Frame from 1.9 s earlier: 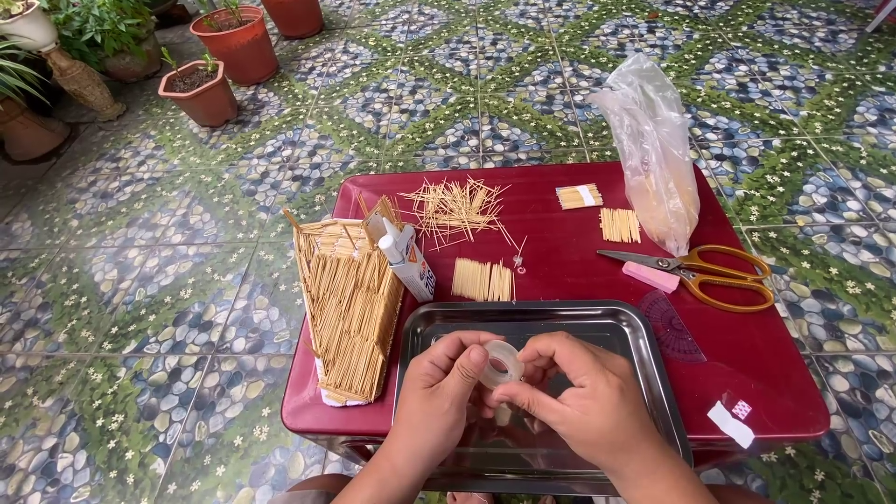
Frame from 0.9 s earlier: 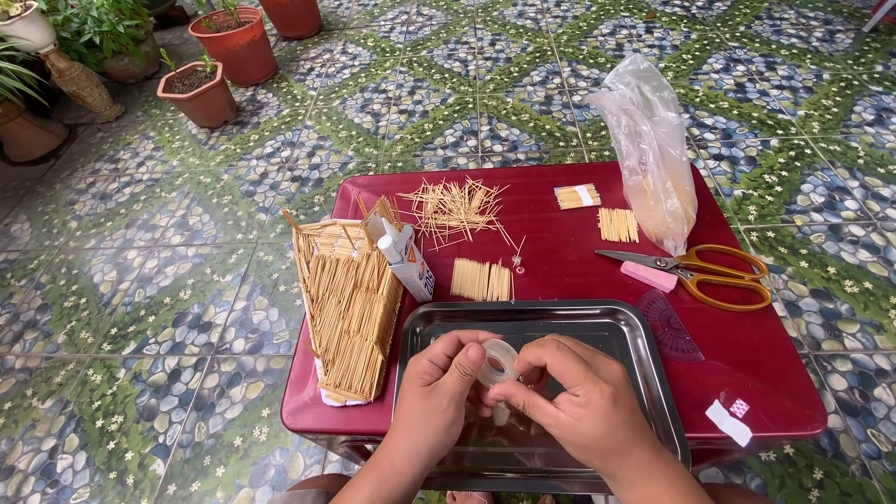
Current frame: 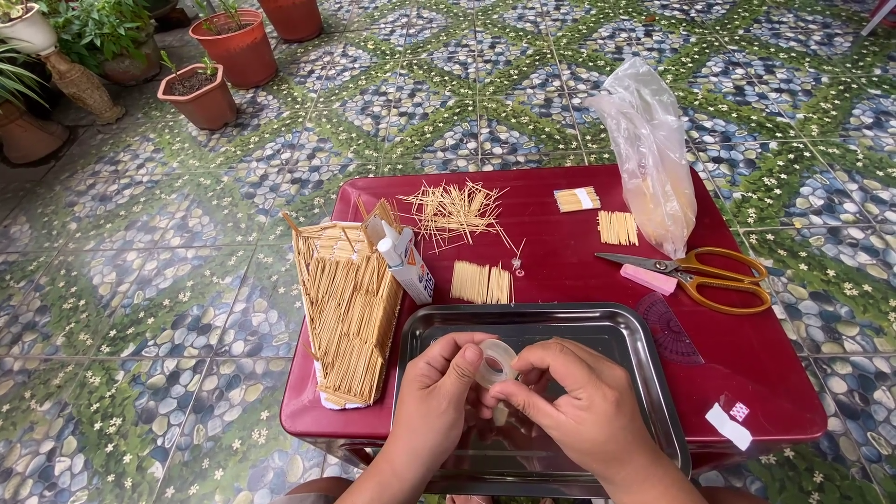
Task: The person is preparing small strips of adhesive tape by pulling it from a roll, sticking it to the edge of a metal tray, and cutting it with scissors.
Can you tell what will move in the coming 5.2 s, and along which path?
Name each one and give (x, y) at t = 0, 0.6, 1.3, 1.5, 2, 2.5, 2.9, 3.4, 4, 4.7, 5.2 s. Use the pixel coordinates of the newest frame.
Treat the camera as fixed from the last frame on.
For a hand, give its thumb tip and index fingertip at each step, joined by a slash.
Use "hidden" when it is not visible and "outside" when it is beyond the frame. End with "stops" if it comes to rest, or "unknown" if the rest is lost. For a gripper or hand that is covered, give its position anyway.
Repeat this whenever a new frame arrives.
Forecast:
left hand: (474, 350)/(492, 344) (478, 353)/(494, 347) (483, 354)/(497, 348) (482, 355)/(498, 348) (478, 352)/(494, 345) (470, 344)/(498, 346) (505, 381)/(505, 341) (497, 370)/(507, 348) (486, 359)/(495, 337) (498, 371)/(504, 346) (493, 367)/(501, 347)
right hand: (496, 395)/(517, 376) (502, 391)/(510, 362) (506, 392)/(508, 368) (508, 389)/(515, 378) (507, 392)/(511, 363) (524, 369)/(514, 335) (521, 389)/(502, 351) (512, 390)/(516, 370) (511, 389)/(517, 375) (514, 390)/(499, 360) (515, 386)/(506, 353)

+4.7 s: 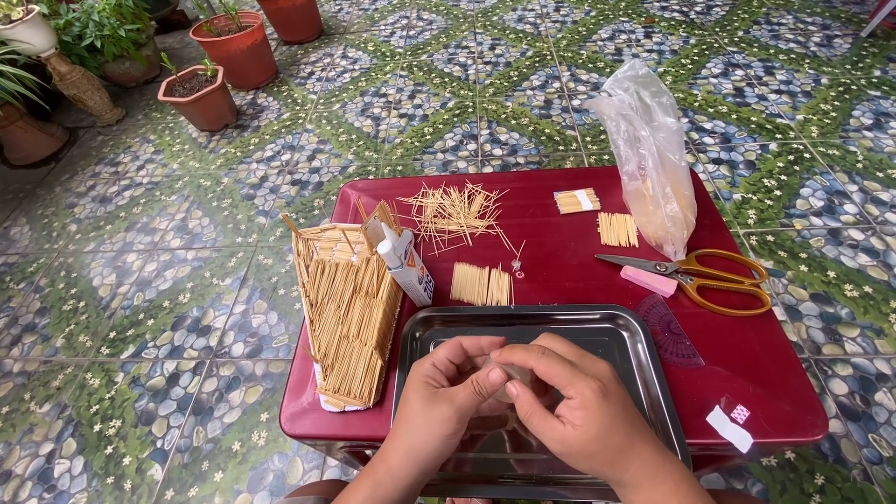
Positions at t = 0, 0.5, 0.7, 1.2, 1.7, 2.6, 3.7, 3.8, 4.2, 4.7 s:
right hand: (513, 392)/(497, 362) (514, 388)/(505, 355) (513, 390)/(511, 364) (513, 396)/(511, 375) (513, 392)/(518, 372) (511, 390)/(500, 363) (509, 407)/(515, 356) (510, 398)/(519, 361) (512, 397)/(528, 372) (512, 395)/(530, 376)

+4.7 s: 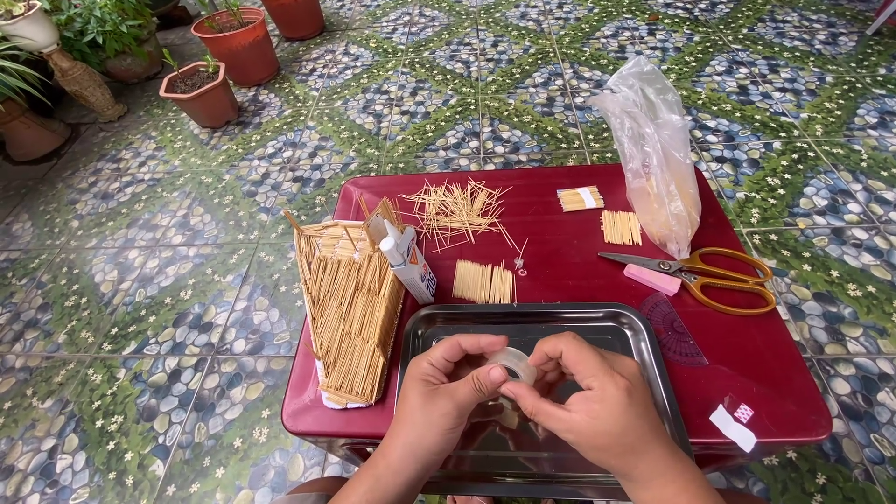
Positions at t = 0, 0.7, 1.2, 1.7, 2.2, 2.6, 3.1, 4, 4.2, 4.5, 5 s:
right hand: (513, 393)/(531, 374) (510, 394)/(514, 354) (510, 394)/(525, 365) (509, 394)/(525, 367) (506, 393)/(530, 389) (507, 389)/(523, 369) (511, 393)/(522, 360) (535, 387)/(529, 364) (532, 384)/(529, 379) (535, 389)/(534, 385) (538, 391)/(536, 380)

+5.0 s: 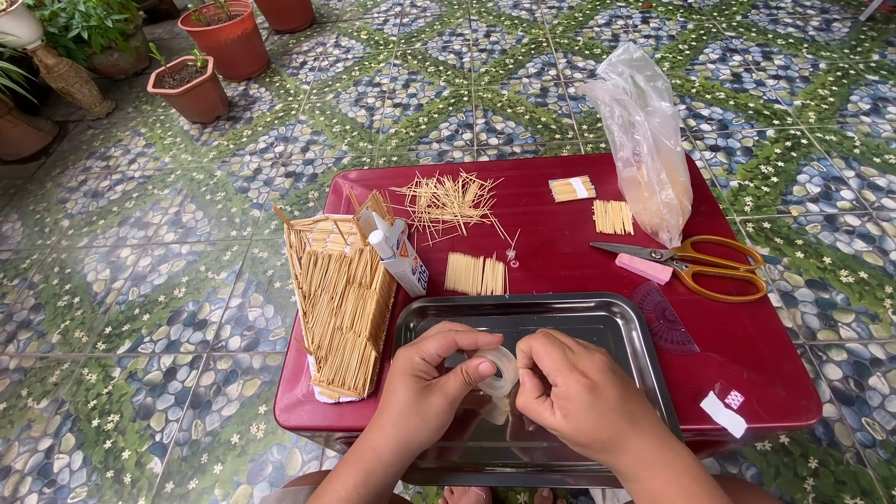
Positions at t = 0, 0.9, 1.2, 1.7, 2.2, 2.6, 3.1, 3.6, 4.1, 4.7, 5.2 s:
left hand: (492, 368)/(497, 344) (486, 361)/(494, 342) (490, 363)/(495, 344) (494, 369)/(497, 349) (490, 366)/(498, 346) (488, 361)/(497, 345) (488, 367)/(497, 347) (489, 361)/(498, 348) (482, 352)/(493, 340) (483, 353)/(493, 345) (483, 363)/(496, 368)
right hand: (531, 380)/(528, 369) (525, 377)/(525, 371) (526, 384)/(525, 380) (531, 388)/(529, 382) (530, 388)/(530, 383) (526, 386)/(522, 372) (525, 388)/(524, 379) (524, 385)/(524, 380) (522, 377)/(518, 365) (519, 368)/(518, 371) (521, 362)/(519, 366)

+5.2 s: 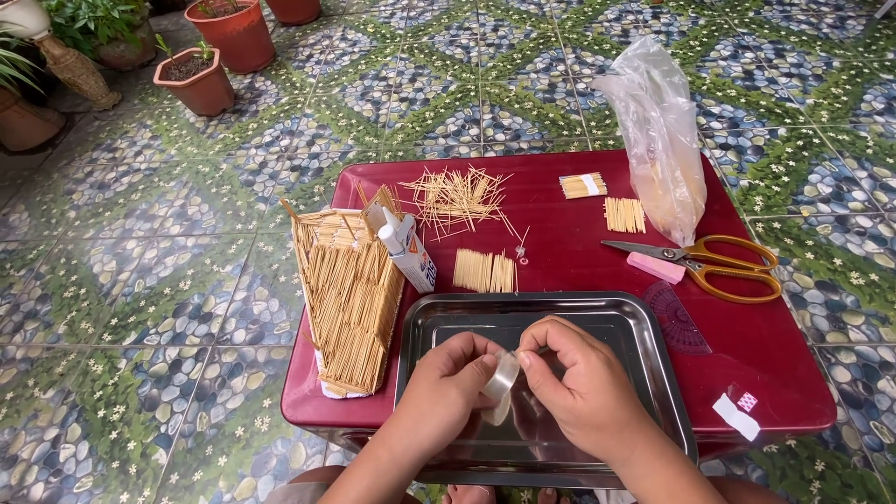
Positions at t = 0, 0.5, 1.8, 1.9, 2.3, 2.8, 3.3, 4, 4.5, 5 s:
roll of clear tape: (498, 375) (500, 378) (506, 381) (508, 379) (508, 375) (512, 375) (510, 372) (516, 379) stops
yellow-handled scissors: (701, 262) (701, 262) (701, 262) (701, 262) (701, 262) (701, 262) (691, 257) (760, 286) (743, 371) (739, 353)
left hand: (488, 361)/(502, 366) (515, 391)/(514, 347) (533, 409)/(520, 347) (531, 405)/(518, 341) (539, 416)/(512, 333) (533, 411)/(519, 329) (531, 408)/(514, 325) (535, 416)/(522, 332) stops
right hand: (527, 361)/(525, 365) (526, 363)/(524, 367) (553, 345)/(538, 334) (540, 359)/(527, 339) (524, 383)/(511, 343) (523, 374)/(510, 357) (716, 276)/(710, 256) (823, 288)/(813, 291) (757, 317)/(791, 302) (720, 355)/(759, 368)

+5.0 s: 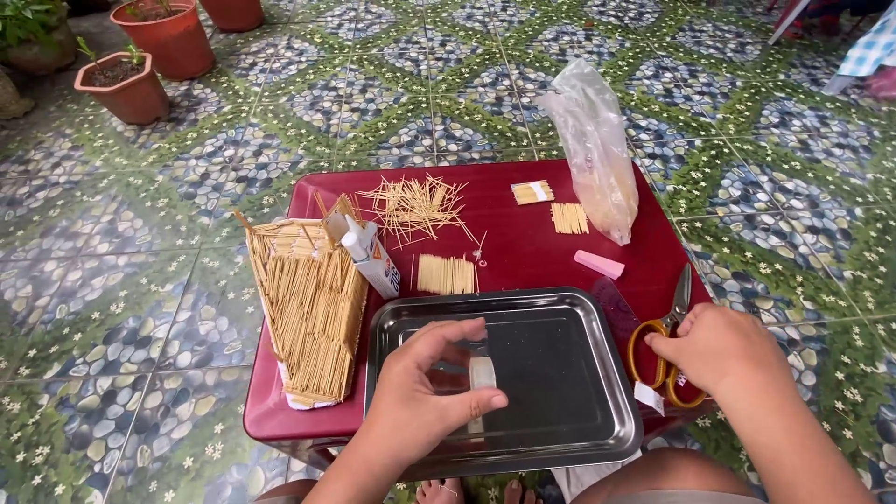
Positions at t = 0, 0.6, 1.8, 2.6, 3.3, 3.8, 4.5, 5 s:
roll of clear tape: (482, 374) (477, 374) (485, 386) (489, 391) (486, 388) (486, 389) (490, 399) (497, 408)
yellow-handled scissors: (671, 340) (705, 331) (611, 375) (613, 376) (650, 341) (670, 304) (647, 307) (647, 307)
left hand: (502, 405)/(483, 331) (497, 405)/(481, 331) (497, 422)/(490, 342) (501, 426)/(497, 346) (500, 425)/(491, 341) (500, 427)/(490, 334) (499, 435)/(494, 339) (509, 448)/(509, 346)
right hand: (657, 344)/(688, 353) (710, 345)/(748, 384) (611, 410)/(634, 400) (617, 411)/(640, 399) (642, 363)/(660, 370) (668, 321)/(702, 344) (532, 365)/(530, 339) (513, 362)/(512, 349)

